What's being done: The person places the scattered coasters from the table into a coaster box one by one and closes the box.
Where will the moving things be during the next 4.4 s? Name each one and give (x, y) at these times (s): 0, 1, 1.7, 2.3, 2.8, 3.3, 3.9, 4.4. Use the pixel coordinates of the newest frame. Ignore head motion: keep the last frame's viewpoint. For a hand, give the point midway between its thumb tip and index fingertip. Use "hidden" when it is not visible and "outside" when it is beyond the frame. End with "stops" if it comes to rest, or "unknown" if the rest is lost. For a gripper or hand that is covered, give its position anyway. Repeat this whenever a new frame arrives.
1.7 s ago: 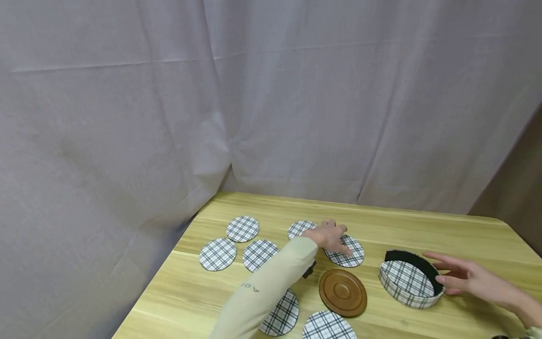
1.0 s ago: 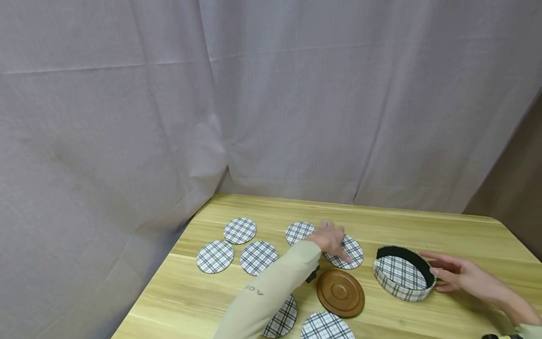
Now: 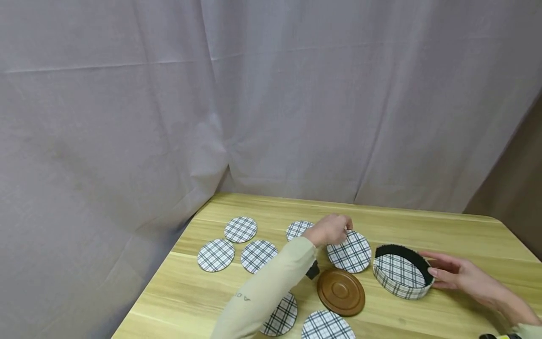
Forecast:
round plaid coaster: (349, 251) (381, 240) (395, 251) (402, 263) (406, 268) (401, 273) stops
left hand: (354, 231) (373, 226) (385, 236) (395, 243) (399, 249) (396, 241) (377, 233) unknown

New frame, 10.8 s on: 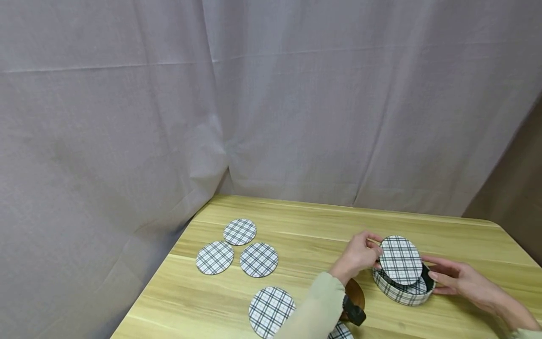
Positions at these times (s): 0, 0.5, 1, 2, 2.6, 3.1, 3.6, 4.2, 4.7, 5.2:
round plaid coaster: (400, 260) (403, 264) (406, 271) (402, 275) stops
left hand: (391, 246) (396, 249) (397, 253) (394, 254) (395, 269) (392, 302) (377, 322) (351, 332) (346, 333) (338, 330)

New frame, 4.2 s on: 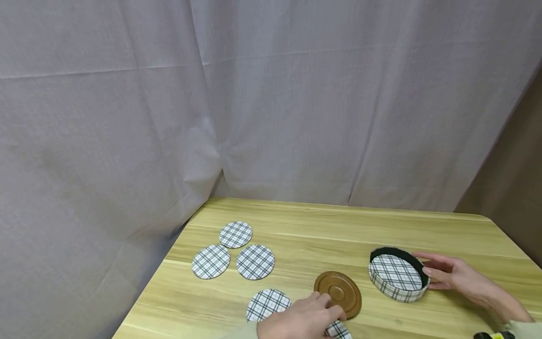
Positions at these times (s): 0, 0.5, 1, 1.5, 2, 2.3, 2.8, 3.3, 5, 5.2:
round plaid coaster: (335, 331) (334, 332) (332, 333) (329, 331) (324, 329) (332, 329) (352, 318) (369, 289) (391, 253) (391, 255)
left hand: (349, 331) (343, 332) (335, 330) (337, 328) (337, 315) (340, 308) (348, 290) (358, 267) (379, 240) (380, 240)

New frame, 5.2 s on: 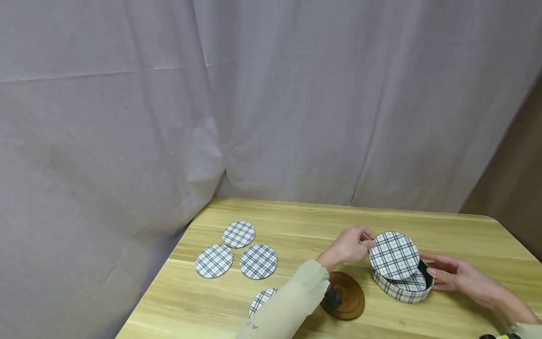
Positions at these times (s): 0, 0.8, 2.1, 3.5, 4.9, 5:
round plaid coaster: (394, 255) (396, 261) (402, 272) stops
round plaid coaster: (263, 301) (263, 301) (263, 301) (263, 301) (273, 312) (273, 312)
left hand: (383, 241) (385, 246) (387, 259) (324, 272) (285, 294) (285, 294)

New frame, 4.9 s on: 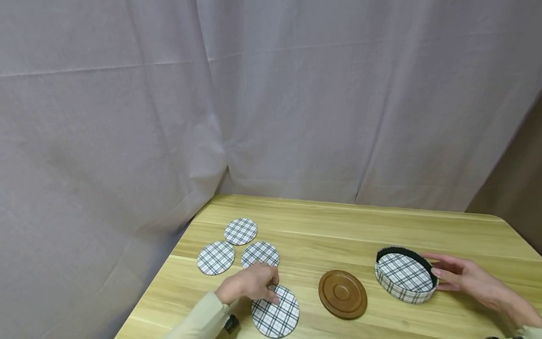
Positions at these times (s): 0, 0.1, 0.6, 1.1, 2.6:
round plaid coaster: (275, 312) (275, 312) (277, 311) (282, 306) (344, 268)
left hand: (287, 292) (286, 292) (289, 290) (295, 279) (335, 253)

